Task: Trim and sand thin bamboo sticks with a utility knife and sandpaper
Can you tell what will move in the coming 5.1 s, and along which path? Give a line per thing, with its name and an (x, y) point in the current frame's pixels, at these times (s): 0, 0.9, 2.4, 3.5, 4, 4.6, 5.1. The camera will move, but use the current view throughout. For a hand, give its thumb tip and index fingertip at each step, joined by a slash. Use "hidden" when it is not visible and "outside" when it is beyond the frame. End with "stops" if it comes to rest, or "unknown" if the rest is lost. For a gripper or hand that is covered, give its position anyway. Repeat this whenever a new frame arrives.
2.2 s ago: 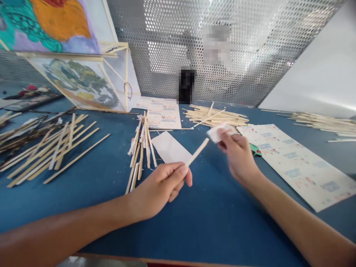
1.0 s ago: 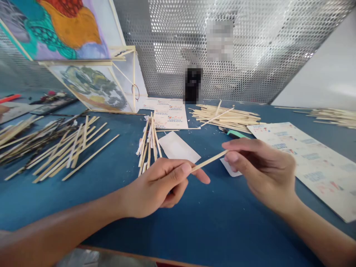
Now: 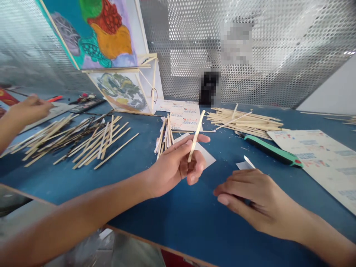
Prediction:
short bamboo stick: (196, 138) (144, 139) hidden hidden hidden hidden hidden
long bamboo stick: hidden hidden (169, 140) (179, 151) (181, 159) (189, 169) (211, 171)
left hand: (193, 142)/(208, 145) (140, 149)/(142, 152) (172, 137)/(160, 145) (178, 139)/(179, 141) (180, 150)/(178, 156) (195, 172)/(188, 180) (201, 176)/(202, 205)
right hand: (220, 198)/(216, 200) (218, 192)/(215, 193) (217, 186)/(218, 192) (203, 156)/(195, 153) (166, 117)/(169, 115) (196, 109)/(199, 114) (251, 123)/(261, 127)

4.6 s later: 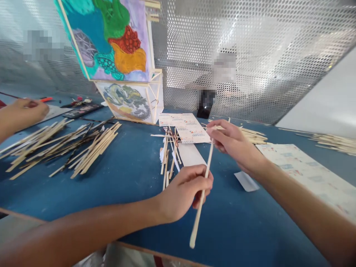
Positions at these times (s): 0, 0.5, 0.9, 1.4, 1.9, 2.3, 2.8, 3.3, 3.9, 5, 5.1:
long bamboo stick: (205, 180) (224, 182) (230, 184) (233, 187) (227, 199) (228, 201) (223, 199) (226, 199) (223, 200) (215, 197) (215, 197)
left hand: (212, 182)/(207, 190) (220, 187)/(224, 212) (222, 193)/(225, 218) (229, 185)/(233, 201) (239, 205)/(228, 213) (236, 212)/(224, 212) (235, 211)/(221, 207) (239, 204)/(230, 211) (234, 192)/(238, 205) (235, 196)/(232, 205) (236, 197)/(234, 206)
right hand: (207, 127)/(208, 130) (252, 141)/(259, 145) (265, 142)/(267, 144) (280, 152)/(273, 147) (261, 169)/(255, 162) (260, 169)/(253, 160) (246, 177)/(243, 184) (245, 175)/(247, 185) (243, 174)/(247, 188) (227, 183)/(228, 184) (227, 184)/(229, 187)

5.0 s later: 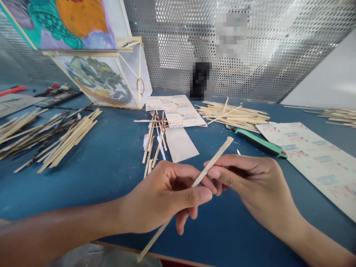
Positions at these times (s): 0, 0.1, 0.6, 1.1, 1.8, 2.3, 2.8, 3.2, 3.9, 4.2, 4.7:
long bamboo stick: (189, 194) (189, 193) (190, 189) (186, 186) (180, 174) (172, 176) (170, 180) (171, 179) (181, 181) (189, 181) (191, 184)
left hand: (215, 192)/(213, 201) (216, 192)/(216, 202) (207, 176)/(222, 208) (197, 162)/(199, 189) (189, 152)/(194, 173) (187, 149)/(191, 167) (187, 153)/(191, 168) (187, 151)/(191, 168) (197, 165)/(197, 184) (206, 175)/(199, 189) (211, 179)/(201, 192)
right hand: (207, 175)/(208, 176) (207, 175)/(208, 180) (215, 171)/(215, 176) (216, 161)/(213, 158) (221, 160)/(211, 155) (225, 169)/(218, 179) (229, 183)/(232, 193) (230, 180)/(234, 199) outside unknown

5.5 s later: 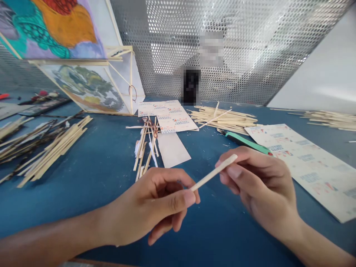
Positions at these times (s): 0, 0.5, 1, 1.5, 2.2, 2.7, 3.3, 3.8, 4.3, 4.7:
long bamboo stick: (181, 197) (180, 195) (180, 200) (182, 201) (182, 198) (164, 190) (159, 199) (161, 178) (166, 176) (166, 177)
left hand: (199, 189)/(194, 207) (195, 183)/(197, 209) (194, 182)/(200, 216) (197, 190)/(201, 214) (196, 192)/(200, 212) (190, 184)/(187, 201) (188, 191)/(184, 206) (182, 181)/(187, 183) (178, 177)/(183, 170) (175, 176)/(180, 171)
right hand: (227, 164)/(222, 171) (220, 166)/(218, 169) (223, 174)/(219, 171) (221, 174)/(218, 174) (232, 174)/(231, 144) (215, 180)/(215, 194) (207, 182)/(211, 195) (223, 164)/(216, 169) (224, 179)/(225, 187) (220, 181)/(226, 191)

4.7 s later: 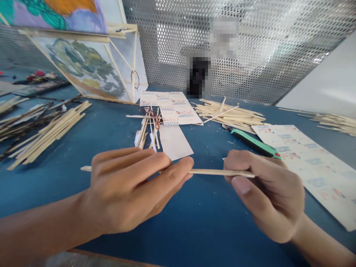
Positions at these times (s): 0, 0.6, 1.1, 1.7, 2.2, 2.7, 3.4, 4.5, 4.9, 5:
long bamboo stick: (168, 171) (158, 169) (134, 170) (138, 174) (128, 177) (162, 166) (143, 143) (161, 162) (162, 166) (161, 166)
left hand: (177, 170)/(184, 165) (167, 167)/(176, 176) (176, 175)/(173, 184) (176, 178)/(171, 179) (175, 191)/(167, 191) (176, 170)/(176, 162) (167, 144)/(169, 140) (177, 161)/(179, 159) (179, 164)/(180, 164) (179, 163)/(179, 163)
right hand: (231, 179)/(237, 191) (223, 171)/(224, 168) (218, 173)/(214, 176) (207, 183)/(209, 193) (212, 181)/(211, 192) (219, 175)/(212, 156) (212, 169)/(206, 177) outside outside outside

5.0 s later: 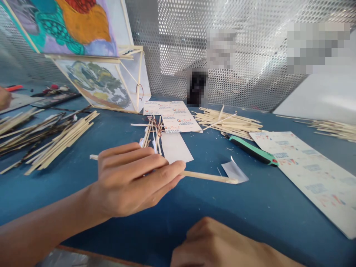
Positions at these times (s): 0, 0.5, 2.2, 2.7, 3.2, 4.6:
long bamboo stick: (165, 170) (153, 163) (143, 176) (151, 173) (150, 176) (164, 157)
left hand: (179, 168)/(180, 168) (169, 160)/(174, 163) (162, 245)/(167, 175) (173, 184)/(174, 178) (169, 182)/(175, 179) (170, 156)/(172, 158)
right hand: outside (229, 164)/(220, 174) (222, 185)/(233, 205) (232, 183)/(233, 204) (228, 181)/(231, 205) (209, 183)/(202, 172)

